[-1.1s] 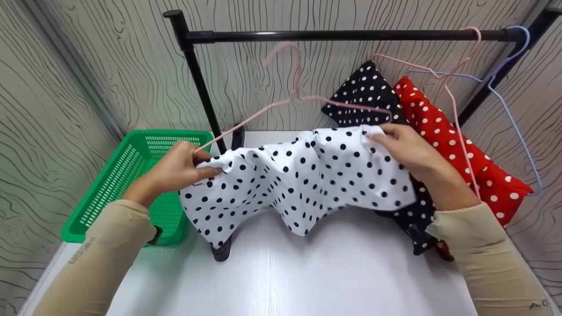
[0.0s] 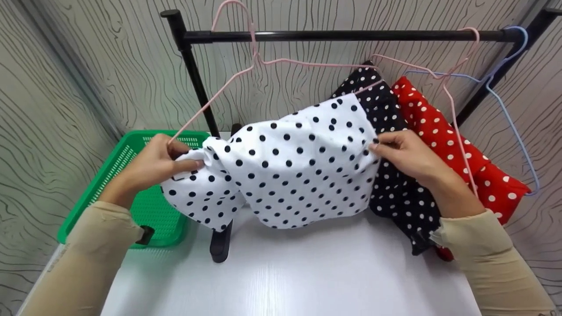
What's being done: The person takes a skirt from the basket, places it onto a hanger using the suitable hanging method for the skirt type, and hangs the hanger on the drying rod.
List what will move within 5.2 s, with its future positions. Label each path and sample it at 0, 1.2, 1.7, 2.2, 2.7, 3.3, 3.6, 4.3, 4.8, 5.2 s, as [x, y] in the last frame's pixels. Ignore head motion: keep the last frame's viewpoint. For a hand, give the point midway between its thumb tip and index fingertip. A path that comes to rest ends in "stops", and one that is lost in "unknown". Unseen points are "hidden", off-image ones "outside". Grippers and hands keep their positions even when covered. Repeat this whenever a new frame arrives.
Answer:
white skirt with black polka dots: [281, 169] [279, 175] [276, 182] [284, 183] [281, 173] [288, 164] [285, 168] [273, 172] [273, 182] [267, 188]
pink wire hanger: [257, 61] [268, 77] [276, 73] [293, 78] [311, 63] [305, 52] [304, 48] [278, 66] [273, 64] [267, 63]
left hand: [202, 177] [194, 186] [196, 182] [199, 158] [185, 147] [198, 128] [257, 146] [280, 140] [293, 146] [307, 151]
right hand: [375, 152] [389, 128] [376, 114] [384, 138] [400, 131] [403, 126] [397, 126] [378, 136] [373, 137] [366, 138]

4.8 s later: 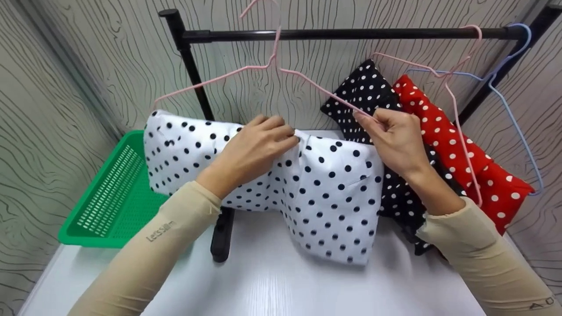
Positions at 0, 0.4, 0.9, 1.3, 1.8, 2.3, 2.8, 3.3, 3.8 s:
white skirt with black polka dots: [274, 183] [268, 189] [243, 161] [245, 160] [244, 159] [258, 163] [296, 172] [302, 184] hidden
pink wire hanger: [273, 63] [267, 62] [249, 71] [266, 65] [253, 77] [266, 81] [306, 68] [313, 75] hidden
left hand: [294, 146] [308, 151] [306, 131] [343, 163] [343, 156] [352, 158] [287, 155] [259, 159] unknown
right hand: [375, 136] [368, 137] [358, 140] [364, 138] [363, 133] [375, 128] [400, 124] [407, 139] unknown

